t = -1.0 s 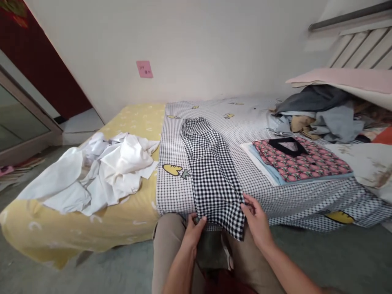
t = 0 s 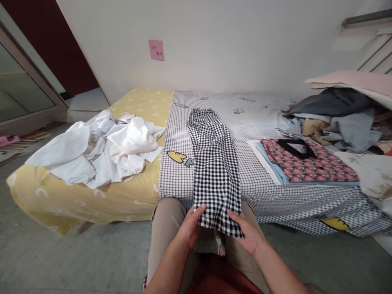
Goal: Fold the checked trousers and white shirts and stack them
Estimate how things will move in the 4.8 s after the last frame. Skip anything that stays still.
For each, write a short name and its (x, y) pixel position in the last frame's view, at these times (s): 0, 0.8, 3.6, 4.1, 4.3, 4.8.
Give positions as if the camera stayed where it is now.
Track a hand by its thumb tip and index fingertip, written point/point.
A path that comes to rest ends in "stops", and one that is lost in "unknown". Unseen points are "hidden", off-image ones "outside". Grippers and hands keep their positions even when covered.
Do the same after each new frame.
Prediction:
black-and-white checked trousers: (216, 170) (216, 171) (224, 174) (225, 191) (228, 197) (232, 194)
right hand: (227, 209)/(225, 206) (230, 205)/(224, 200) (199, 153)/(197, 152) (200, 160)/(197, 154) (205, 174)/(200, 164) (209, 210)/(201, 197)

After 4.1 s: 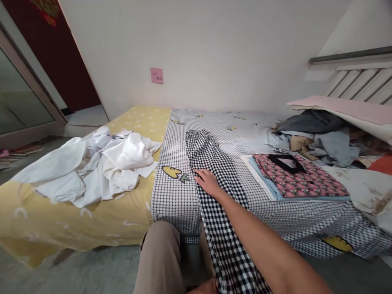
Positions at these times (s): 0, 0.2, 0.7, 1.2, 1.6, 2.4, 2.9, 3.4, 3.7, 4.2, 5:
right hand: (195, 176)/(192, 170) (199, 190)/(194, 180) (204, 231)/(196, 216) (208, 227)/(198, 216) (210, 226)/(199, 223) outside outside outside/(210, 291) outside outside outside

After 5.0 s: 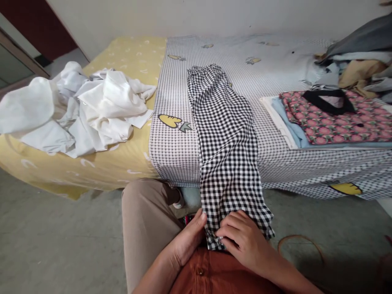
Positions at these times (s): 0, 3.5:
right hand: (223, 231)/(219, 239) (198, 118)/(198, 114)

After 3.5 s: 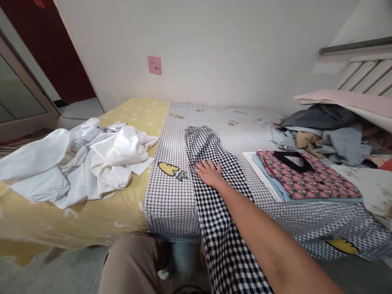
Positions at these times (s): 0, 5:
black-and-white checked trousers: (222, 211) (206, 193)
right hand: (195, 167)/(195, 162) (212, 159)/(212, 155)

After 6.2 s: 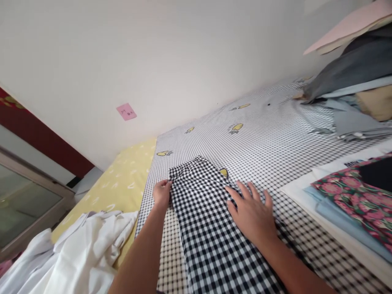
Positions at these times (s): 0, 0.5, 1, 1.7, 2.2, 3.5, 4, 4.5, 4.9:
black-and-white checked trousers: (230, 257) (232, 258) (239, 271) outside outside outside outside outside outside
left hand: (172, 181)/(171, 184) (180, 191)/(182, 180) (212, 180)/(210, 171) outside/(202, 278) outside unknown
right hand: (229, 200)/(227, 188) (233, 195)/(228, 180) (216, 215)/(213, 199) (237, 262)/(228, 229) unknown

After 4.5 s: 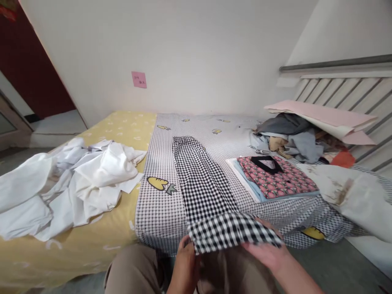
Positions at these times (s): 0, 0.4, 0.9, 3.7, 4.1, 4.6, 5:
black-and-white checked trousers: (211, 203) (203, 186) (204, 184) (208, 219) (204, 216) (206, 213) (206, 210)
right hand: (251, 221)/(246, 220) (228, 174)/(220, 175) (244, 205)/(242, 205) (200, 208)/(202, 199) (201, 198)/(205, 194) (202, 188)/(202, 191) (196, 191)/(200, 190)

